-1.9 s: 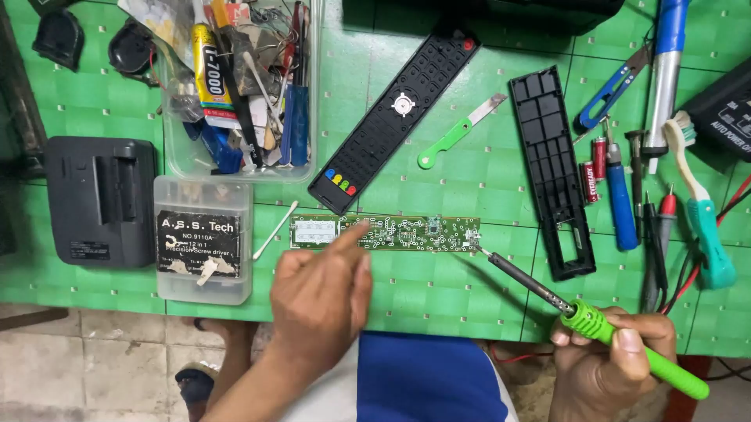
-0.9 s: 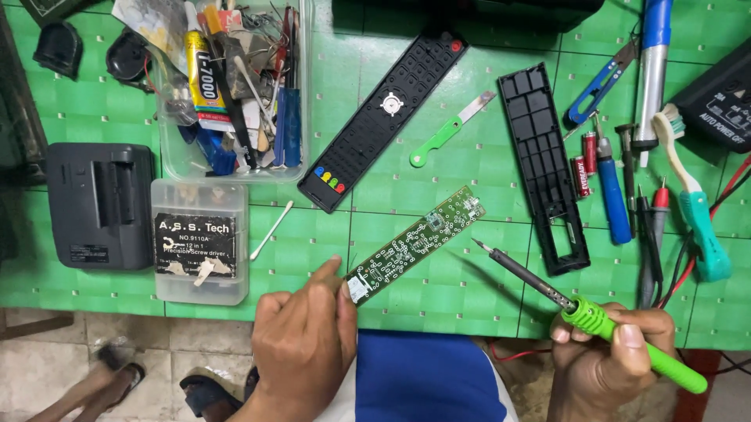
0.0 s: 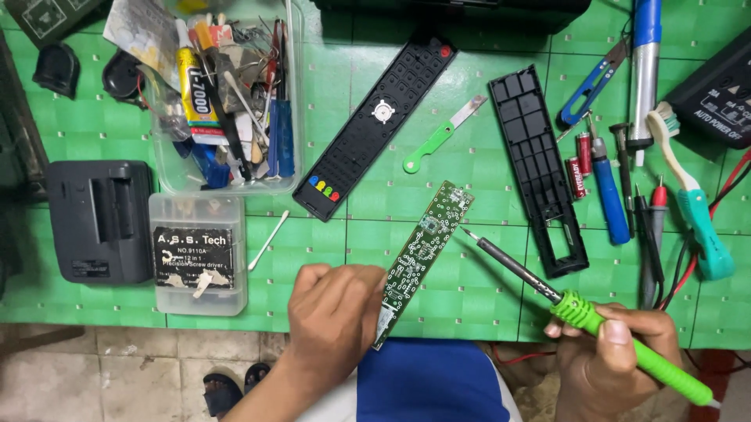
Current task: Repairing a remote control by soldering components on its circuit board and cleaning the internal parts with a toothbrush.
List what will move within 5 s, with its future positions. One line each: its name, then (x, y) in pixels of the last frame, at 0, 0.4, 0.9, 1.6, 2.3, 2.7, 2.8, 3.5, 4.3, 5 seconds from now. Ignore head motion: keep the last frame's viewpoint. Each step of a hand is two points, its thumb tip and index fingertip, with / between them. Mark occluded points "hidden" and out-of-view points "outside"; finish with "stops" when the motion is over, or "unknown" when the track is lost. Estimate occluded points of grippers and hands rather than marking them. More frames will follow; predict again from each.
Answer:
green-handled soldering iron: (581, 313) (570, 306) (567, 299) (561, 296) stops
left hand: (382, 278)/(382, 275) (407, 247)/(405, 254) (407, 246)/(405, 255) (406, 247)/(404, 251) (416, 242)/(411, 255) (420, 242)/(413, 258) (420, 242)/(413, 258) (419, 240)/(412, 259) (413, 248)/(407, 258) (414, 248)/(406, 262)
right hand: (610, 325)/(604, 323) (599, 314)/(594, 311) (596, 306)/(591, 304) (589, 303)/(586, 300) stops

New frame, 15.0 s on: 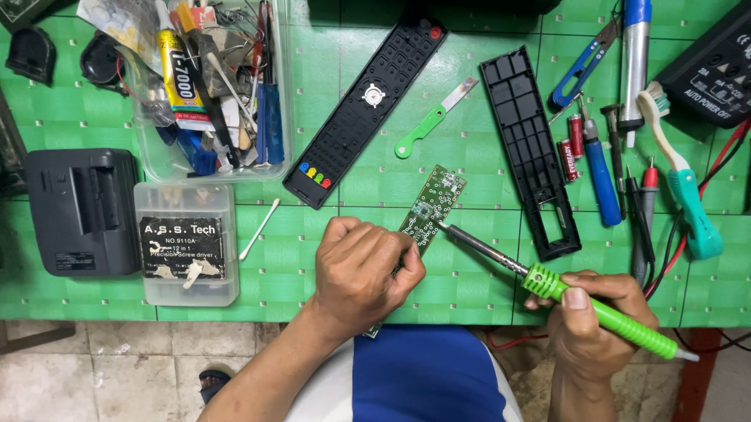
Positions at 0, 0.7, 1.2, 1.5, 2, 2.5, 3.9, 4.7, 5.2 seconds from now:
green-handled soldering iron: (548, 284) (548, 284) (546, 284) (547, 284) (550, 285) (551, 284) (551, 282) (575, 285) (584, 289)
left hand: (409, 236)/(405, 253) (408, 237)/(404, 252) (409, 237)/(405, 254) (409, 238)/(405, 253) (408, 237)/(404, 253) (410, 241)/(401, 258) (409, 239)/(400, 259) (390, 249)/(388, 252) (341, 307)/(345, 307)
right hand: (572, 288)/(574, 285) (571, 288)/(572, 284) (568, 289)/(569, 283) (571, 289)/(573, 283) (574, 290)/(577, 286) (576, 290)/(578, 285) (574, 289)/(576, 281) (604, 296)/(602, 290) (617, 302)/(613, 294)

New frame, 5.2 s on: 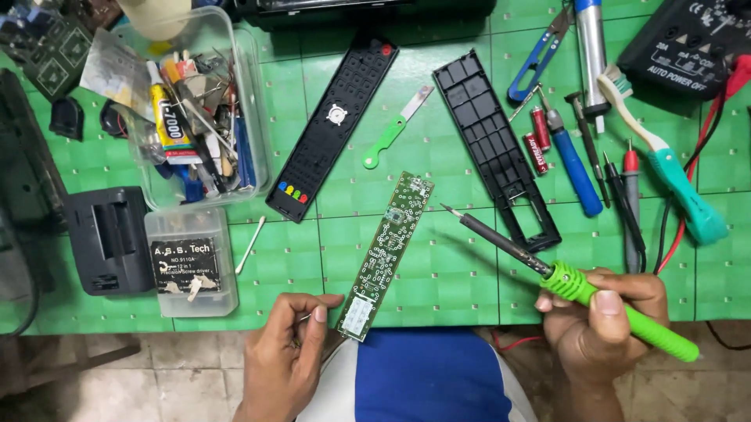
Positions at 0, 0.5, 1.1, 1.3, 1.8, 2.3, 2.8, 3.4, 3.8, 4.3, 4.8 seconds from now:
green circuit board: (386, 256) (387, 254) (405, 255) (421, 242) (420, 240) (423, 239) (425, 240) (416, 249) (411, 247) (407, 243) (407, 243)
green-handled soldering iron: (568, 282) (568, 283) (582, 279) (583, 276) (591, 276) (595, 277) (592, 274) (599, 276) (586, 276) (542, 276) (527, 278)
thin solder wire: (305, 316) (308, 317) hidden hidden hidden hidden hidden hidden hidden hidden (349, 272)
left hand: (319, 312)/(325, 312) (325, 309)/(333, 309) (398, 335)/(394, 336) (431, 330)/(426, 325) (355, 221)/(348, 223) (364, 228)/(364, 224) (372, 210)/(375, 187) (351, 242)/(344, 253) (331, 276)/(334, 271) (329, 295)/(326, 295) (346, 288)/(344, 287)
right hand: (601, 295)/(600, 286) (602, 295)/(597, 284) (618, 292)/(613, 280) (619, 291)/(613, 283) (629, 289)/(623, 283) (633, 287)/(626, 281) (631, 285)/(621, 281) (639, 287)/(632, 283) (620, 287)/(615, 279) (564, 280)/(565, 268) (546, 281)/(550, 270)

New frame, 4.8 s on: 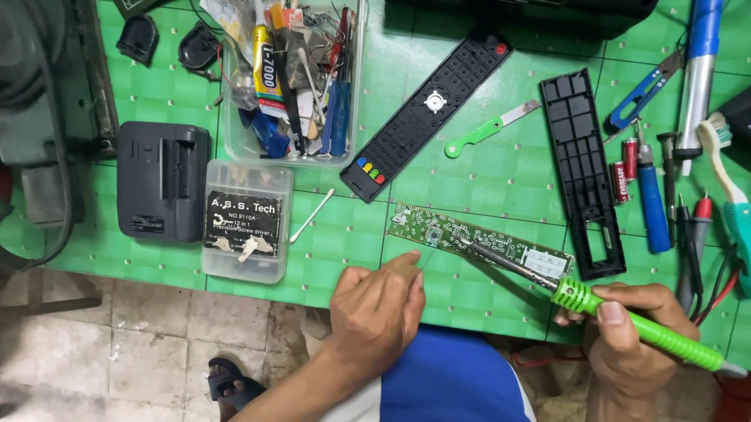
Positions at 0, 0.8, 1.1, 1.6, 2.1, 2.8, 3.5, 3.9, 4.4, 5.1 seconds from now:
green-handled soldering iron: (580, 298) (569, 297) (563, 297) stops
right hand: (604, 304)/(603, 294) (593, 301)/(597, 293) (584, 299)/(584, 290) (581, 297)/(582, 291) (582, 298)/(581, 292) (579, 299)/(582, 290) (579, 298)/(581, 290) (581, 297)/(584, 292) (578, 297)/(581, 291) (575, 299)/(579, 293)

